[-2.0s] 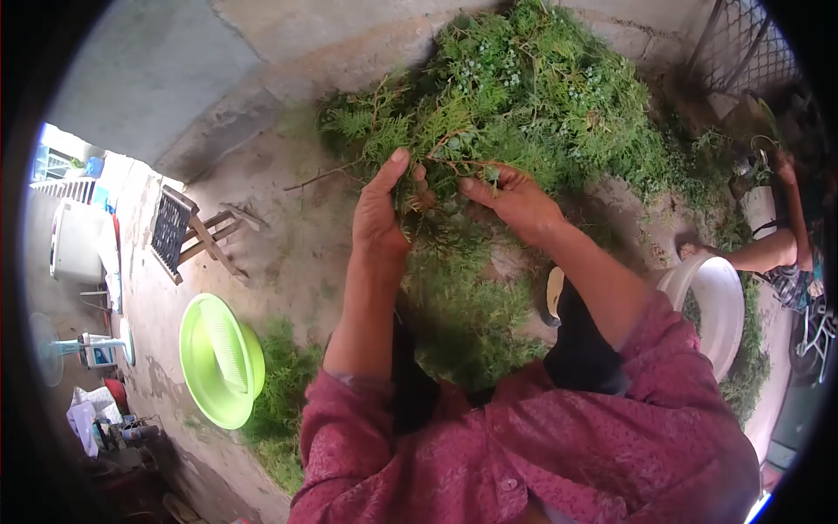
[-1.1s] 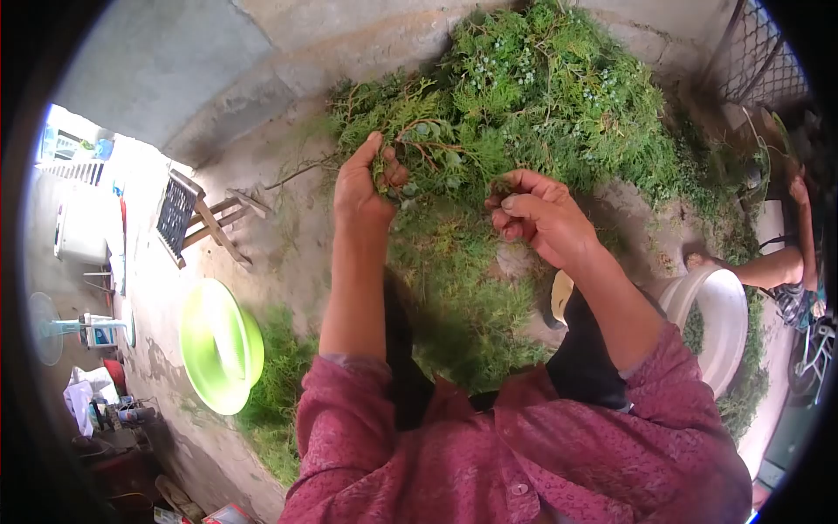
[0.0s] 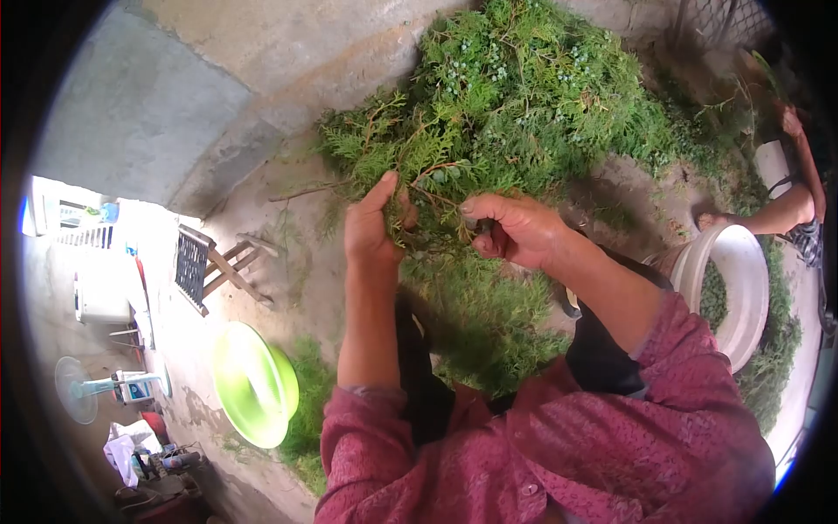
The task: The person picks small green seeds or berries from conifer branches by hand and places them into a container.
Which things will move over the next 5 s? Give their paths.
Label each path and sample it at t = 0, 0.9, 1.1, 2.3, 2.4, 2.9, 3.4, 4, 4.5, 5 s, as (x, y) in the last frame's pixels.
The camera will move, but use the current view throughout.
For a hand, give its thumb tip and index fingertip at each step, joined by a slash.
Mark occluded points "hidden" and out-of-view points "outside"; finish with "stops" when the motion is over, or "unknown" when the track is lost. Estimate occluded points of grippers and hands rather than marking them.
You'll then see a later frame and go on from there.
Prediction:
large conifer branch: (399, 160) (378, 166) (379, 170) (385, 169) (382, 168) (367, 159) (399, 158) (386, 164) (389, 168) (377, 169)
left hand: (389, 172)/(391, 176) (349, 176)/(353, 188) (358, 177)/(361, 189) (361, 176)/(373, 193) (358, 177)/(366, 188) (345, 169)/(355, 173) (385, 169)/(396, 170) (383, 174)/(391, 172) (381, 179)/(387, 180) (356, 174)/(363, 174)
right hand: (467, 204)/(472, 211) (465, 198)/(462, 198) (451, 198)/(448, 194) (436, 206)/(432, 195) (436, 215)/(436, 212) (460, 191)/(453, 203) (437, 230)/(435, 218) (437, 227)/(439, 218) (446, 217)/(448, 208) (440, 227)/(441, 224)

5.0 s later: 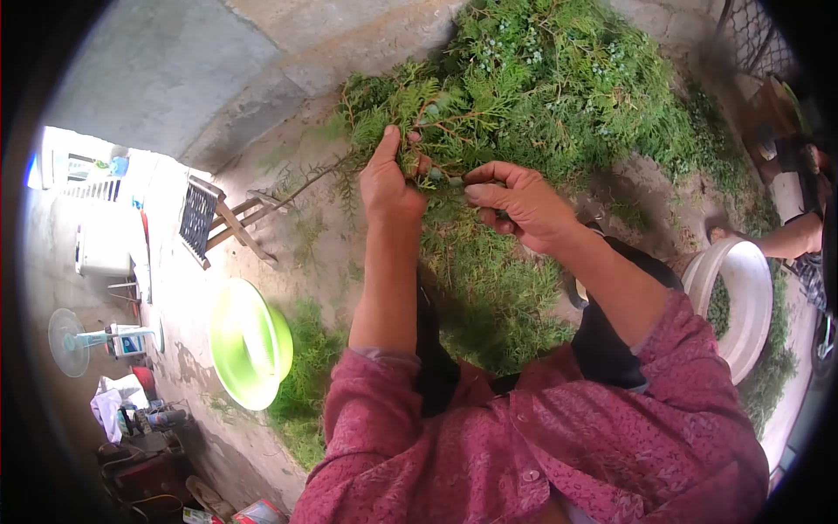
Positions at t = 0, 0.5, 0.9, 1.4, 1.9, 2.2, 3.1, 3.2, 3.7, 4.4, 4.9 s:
large conifer branch: (412, 124) (420, 130) (398, 126) (422, 127) (413, 130) (391, 124) (389, 128) (382, 128) (422, 120) (446, 126) (422, 132)
left hand: (390, 127)/(396, 129) (403, 136)/(412, 139) (382, 132)/(392, 134) (418, 128)/(422, 129) (414, 137)/(420, 139) (357, 132)/(368, 131) (376, 142)/(384, 148) (372, 142)/(379, 145) (436, 137)/(432, 130) (461, 149)/(457, 139) (408, 145)/(409, 157)
right hand: (474, 188)/(474, 187) (470, 181)/(473, 180) (491, 183)/(491, 177) (469, 182)/(467, 183) (463, 190)/(467, 187) (612, 170)/(612, 160) (541, 153)/(529, 120) (480, 161)/(475, 121) (496, 164)/(485, 130) (509, 176)/(496, 160) (539, 160)/(532, 157)

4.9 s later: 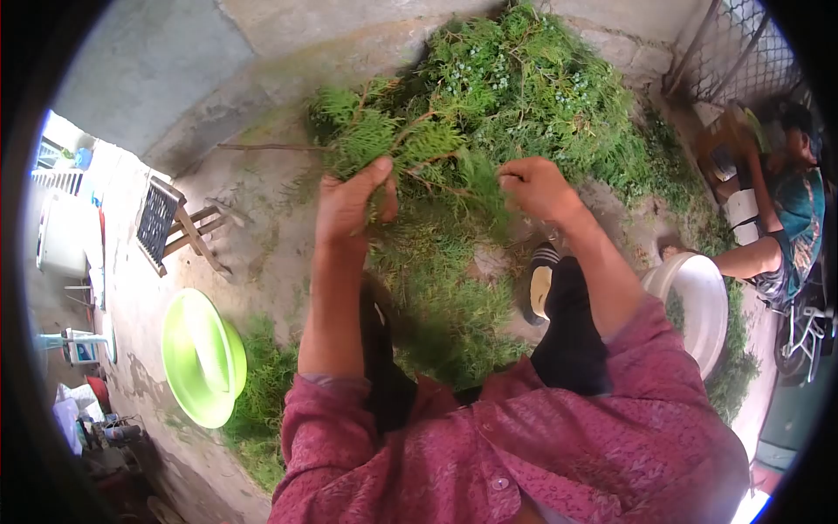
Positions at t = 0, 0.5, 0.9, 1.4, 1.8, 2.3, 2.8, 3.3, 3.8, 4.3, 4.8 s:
large conifer branch: (399, 147) (389, 153) (376, 142) (439, 142) (400, 145) (429, 141) (397, 151) (407, 145) (398, 154) (407, 154) (405, 155)
left hand: (385, 159)/(384, 171) (367, 163)/(366, 183) (419, 166)/(414, 154) (461, 188)/(447, 166) (444, 180)/(441, 163) (453, 191)/(442, 166) (441, 188)/(437, 168) (450, 187)/(443, 167) (447, 186)/(437, 165) (428, 189)/(425, 172) (414, 180)/(409, 196)
right hand: (503, 181)/(496, 177) (497, 138)/(474, 151) (509, 120)/(459, 149) (492, 140)/(448, 170) (511, 136)/(455, 165) (475, 149)/(425, 173) (498, 143)/(451, 175) (483, 148)/(435, 173) (456, 180)/(456, 170) (517, 134)/(506, 136) (462, 175)/(457, 177)

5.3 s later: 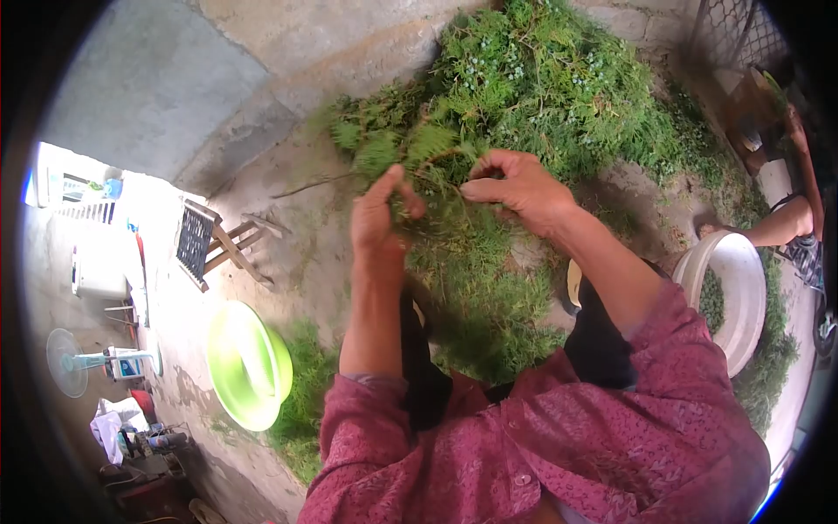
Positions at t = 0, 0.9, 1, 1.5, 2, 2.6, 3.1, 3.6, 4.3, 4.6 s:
large conifer branch: (399, 155) (397, 156) (407, 154) (417, 156) (429, 175) (495, 232) hidden hidden hidden hidden
left hand: (403, 171)/(405, 174) (421, 164)/(414, 162) (426, 169)/(424, 170) (419, 175)/(420, 181) (446, 189)/(444, 183) (466, 294)/(460, 289) (475, 362)/(477, 351) (448, 307)/(448, 295) (454, 313)/(455, 289) (446, 310)/(441, 285)
right hand: (463, 191)/(469, 181) (486, 148)/(475, 152) (498, 136)/(488, 143) (492, 143)/(485, 156) (499, 167)/(503, 173) (743, 250)/(746, 248) (675, 226)/(685, 216) (467, 259)/(468, 249) (472, 272)/(477, 271) (465, 236)/(468, 229)

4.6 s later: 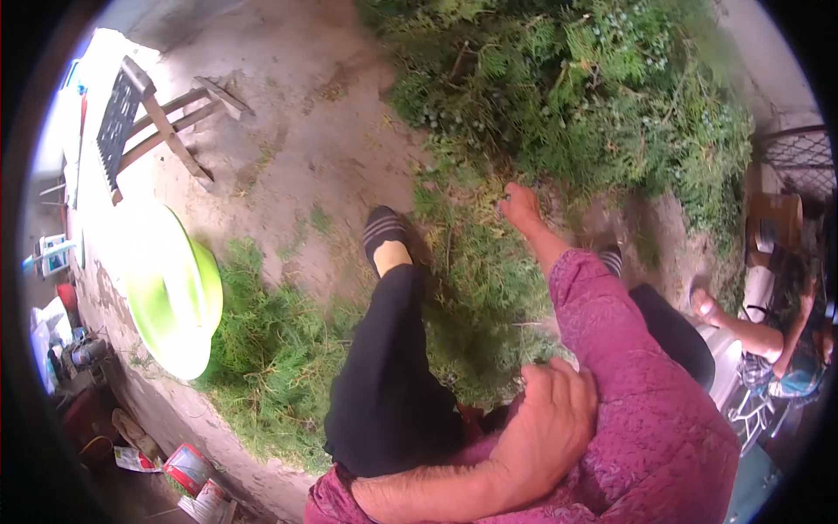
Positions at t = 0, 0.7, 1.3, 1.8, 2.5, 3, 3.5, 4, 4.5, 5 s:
small conifer sprig: hidden (465, 132) (487, 144) (674, 251) (721, 313) (719, 318) (684, 283) (671, 249) (712, 309) (708, 308)
handful of green berries: hidden hidden hidden hidden hidden (746, 313) (775, 310) (756, 310) (732, 310) (786, 282)
left hand: (567, 411)/(569, 371) (560, 411)/(566, 366) (559, 411)/(568, 375) (667, 385)/(716, 338) (723, 324)/(707, 313) (733, 318)/(728, 305) (711, 237)/(707, 238) (683, 209)/(688, 212) (730, 306)/(720, 289) (713, 309)/(705, 298)
right hand: (504, 203)/(509, 194) (482, 122)/(478, 122) (512, 133)/(518, 142) (678, 210)/(683, 228) (792, 254)/(753, 248) (772, 313)/(744, 284) (789, 297)/(786, 296) (739, 320)/(726, 297) (748, 302)/(734, 291) (799, 274)/(789, 260)

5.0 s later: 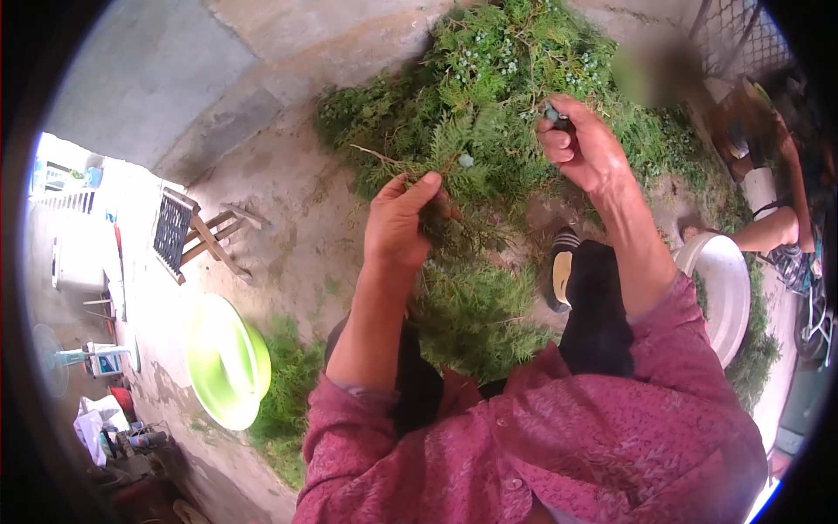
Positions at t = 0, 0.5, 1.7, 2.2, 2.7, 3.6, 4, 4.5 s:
small conifer sprig: (445, 181) (451, 175) (460, 183) (464, 191) (445, 177) (437, 175) (454, 170) (490, 173)
handful of green berries: (555, 118) (507, 161) (503, 200) (505, 209) (566, 192) hidden hidden hidden
left hand: (433, 177)/(432, 177) (447, 174)/(441, 172) (474, 187)/(465, 173) (489, 198)/(484, 194) (457, 182)/(453, 182) (408, 145)/(404, 154) (419, 139)/(421, 149) (468, 152)/(478, 152)
right hand: (552, 101)/(545, 105) (498, 125)/(493, 150) (500, 132)/(473, 186) (495, 145)/(481, 190) (556, 174)/(533, 170) (499, 184)/(496, 161) (500, 161)/(493, 148) (529, 144)/(523, 135)

